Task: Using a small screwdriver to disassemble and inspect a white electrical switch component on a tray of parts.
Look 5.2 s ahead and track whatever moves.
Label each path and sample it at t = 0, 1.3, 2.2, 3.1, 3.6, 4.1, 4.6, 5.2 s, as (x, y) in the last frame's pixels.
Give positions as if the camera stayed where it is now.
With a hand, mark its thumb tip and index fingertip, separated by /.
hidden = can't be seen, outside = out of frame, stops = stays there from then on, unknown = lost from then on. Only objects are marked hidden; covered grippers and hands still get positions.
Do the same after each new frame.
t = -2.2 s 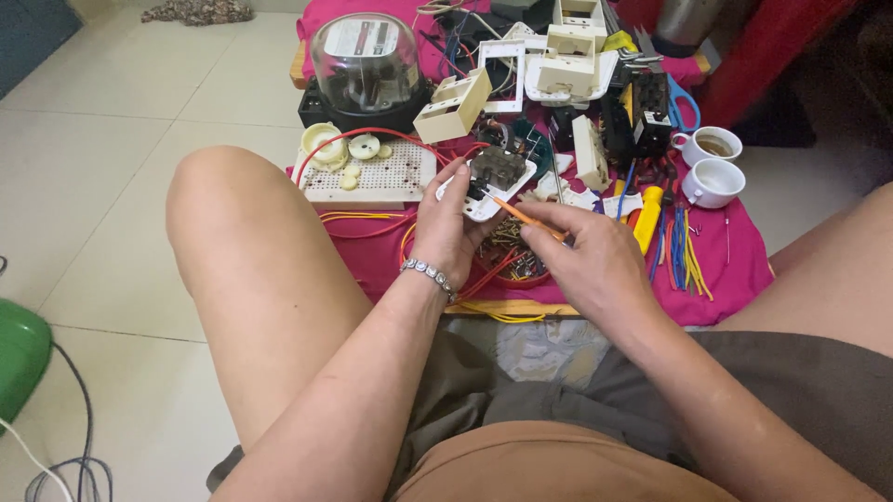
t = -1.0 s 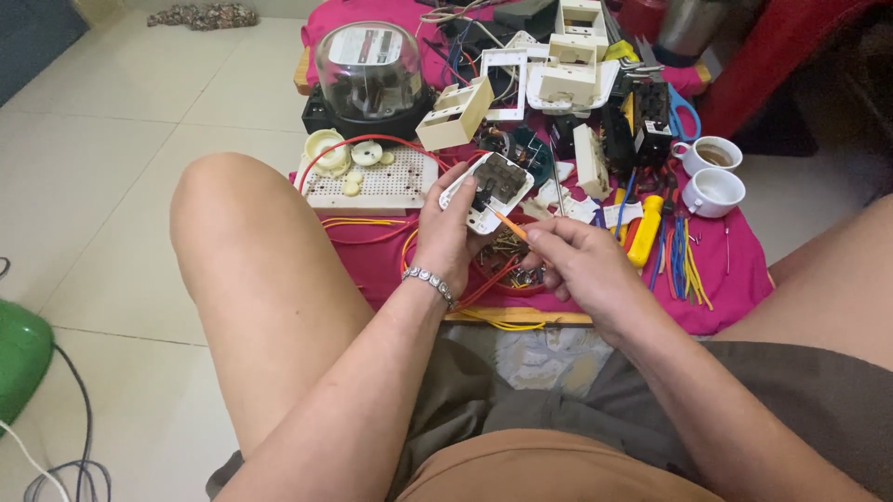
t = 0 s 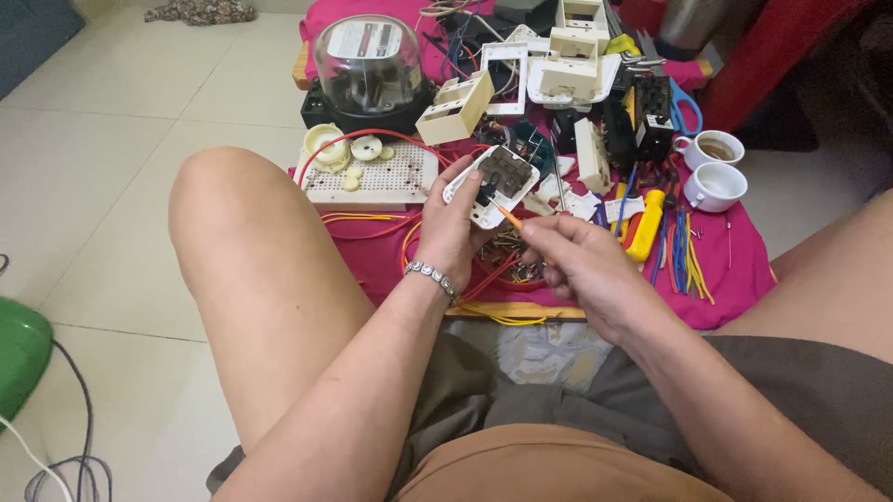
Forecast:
right hand: (531, 227)/(524, 230) (526, 234)/(516, 236) (524, 238)/(515, 236) (531, 233)/(513, 243) (525, 246)/(519, 236) stops

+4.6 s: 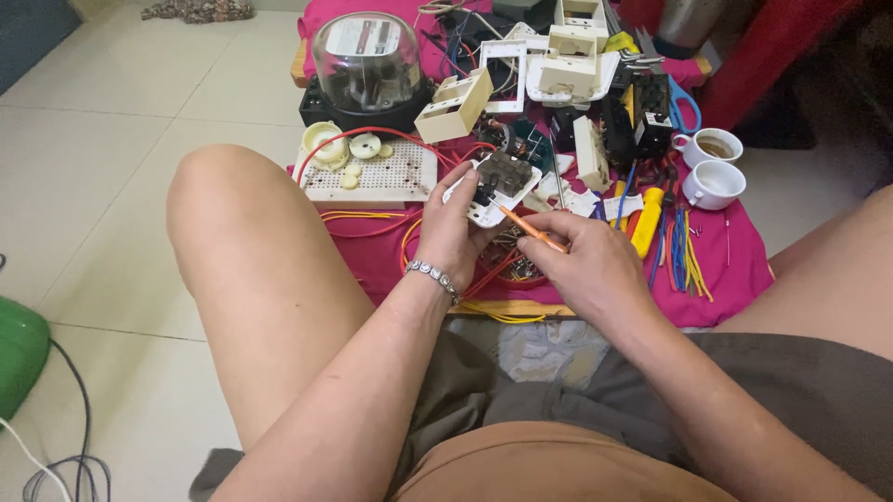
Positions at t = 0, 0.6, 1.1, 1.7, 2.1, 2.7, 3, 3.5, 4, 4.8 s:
white electrical switch plate with dark modules: (495, 185) (504, 185) (511, 181) (517, 188) stops
left hand: (475, 171)/(471, 165) (490, 169)/(481, 162) (509, 190)/(476, 152) (510, 197)/(495, 168) (504, 198)/(484, 168) (507, 209)/(500, 181) (504, 209)/(498, 182) (504, 209)/(498, 182) (504, 213)/(504, 183) (499, 213)/(507, 184)
right hand: (525, 248)/(523, 224) (529, 245)/(528, 223) (537, 238)/(537, 222) (545, 234)/(534, 222) (542, 234)/(540, 217) (537, 240)/(531, 217) (543, 239)/(532, 218) (543, 240)/(533, 218) (543, 238)/(529, 231) (534, 240)/(524, 234)

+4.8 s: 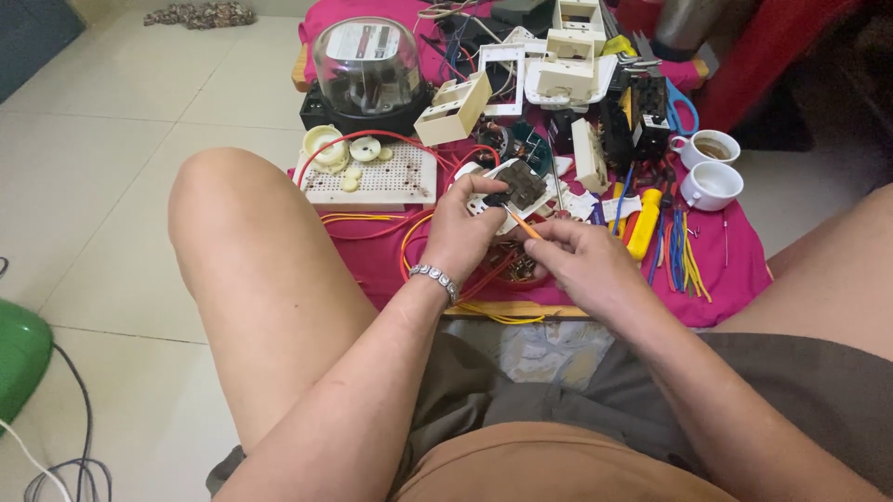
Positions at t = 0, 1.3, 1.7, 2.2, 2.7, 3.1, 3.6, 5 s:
white electrical switch plate with dark modules: (511, 192) (516, 196) (517, 197) (520, 199) (522, 202) (523, 203) (525, 205) (531, 201)
small orange screwdriver: (541, 243) (548, 262) (547, 258) (551, 269) (551, 268) (551, 271) (552, 272) (558, 274)
left hand: (497, 214)/(505, 185) (503, 222)/(513, 195) (506, 226)/(517, 197) (503, 221)/(515, 193) (506, 223)/(518, 196) (506, 226)/(520, 199) stops
right hand: (531, 240)/(521, 234) (534, 241)/(517, 250) (530, 246)/(519, 245) (533, 243)/(521, 247) (529, 250)/(521, 256) (534, 247)/(521, 255) (526, 252)/(523, 261) (535, 238)/(523, 249)

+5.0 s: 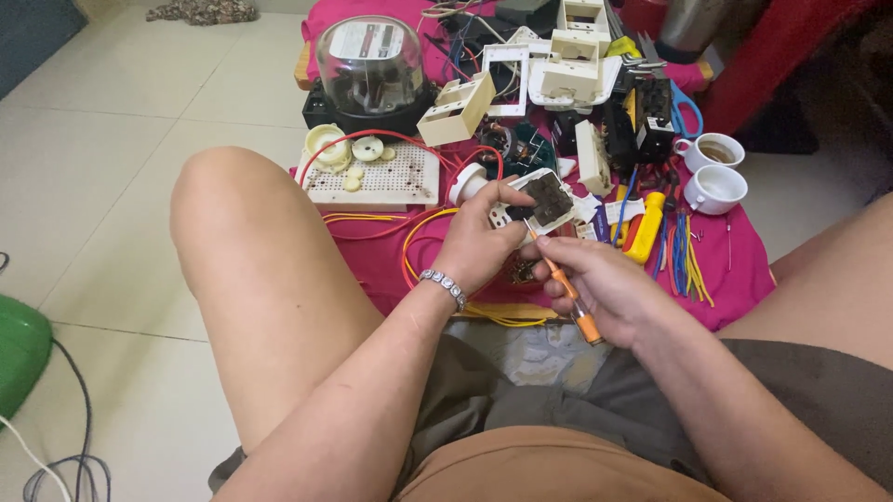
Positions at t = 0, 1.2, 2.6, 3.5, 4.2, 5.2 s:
small orange screwdriver: (561, 278) (570, 262) (550, 241) (553, 247) (557, 253) (555, 259)
left hand: (516, 230)/(530, 201) (517, 217)/(511, 187) (519, 213)/(506, 189) (513, 217)/(510, 191) (513, 224)/(515, 200) (513, 231)/(517, 206)
right hand: (538, 241)/(526, 252) (544, 239)/(535, 237) (545, 248)/(539, 230) (546, 244)/(536, 244) (547, 244)/(536, 258) (543, 246)/(534, 264)

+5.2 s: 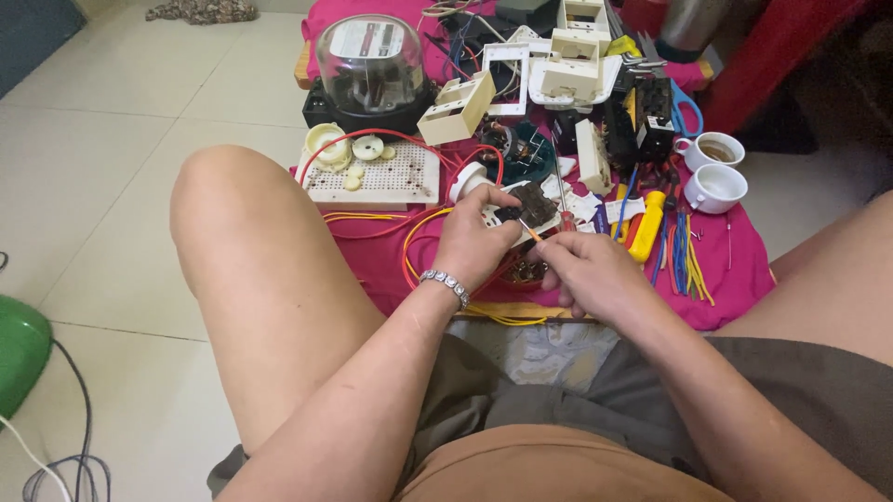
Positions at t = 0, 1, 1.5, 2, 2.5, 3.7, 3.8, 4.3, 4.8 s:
small orange screwdriver: (555, 257) (553, 255) (553, 255) (553, 256) (548, 259) (552, 249) (552, 249) (552, 249) (561, 276)

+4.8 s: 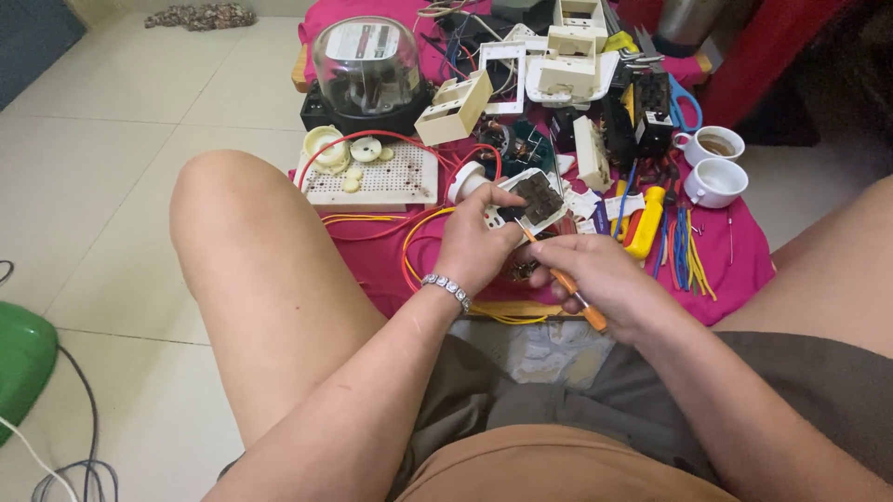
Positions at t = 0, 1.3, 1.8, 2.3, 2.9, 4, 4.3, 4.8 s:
white electrical switch plate with dark modules: (526, 204) (510, 182) (533, 220) (470, 202) (467, 201) (481, 202) (487, 196) (491, 189)
small orange screwdriver: (560, 275) (593, 223) (595, 220) (560, 237) (553, 246) (571, 236) (559, 212) (539, 218)
left hand: (510, 230)/(521, 203) (510, 206)/(476, 156) (514, 191)/(496, 175) (499, 190)/(468, 188) (497, 198)/(468, 189) (504, 203)/(476, 189) (505, 205)/(482, 178) (512, 211)/(492, 175)
right hand: (535, 249)/(523, 257) (574, 205)/(579, 193) (555, 191)/(576, 214) (538, 220)/(538, 244) (536, 234)/(540, 265) (554, 232)/(557, 234) (558, 217)/(546, 193) (546, 223)/(533, 203)

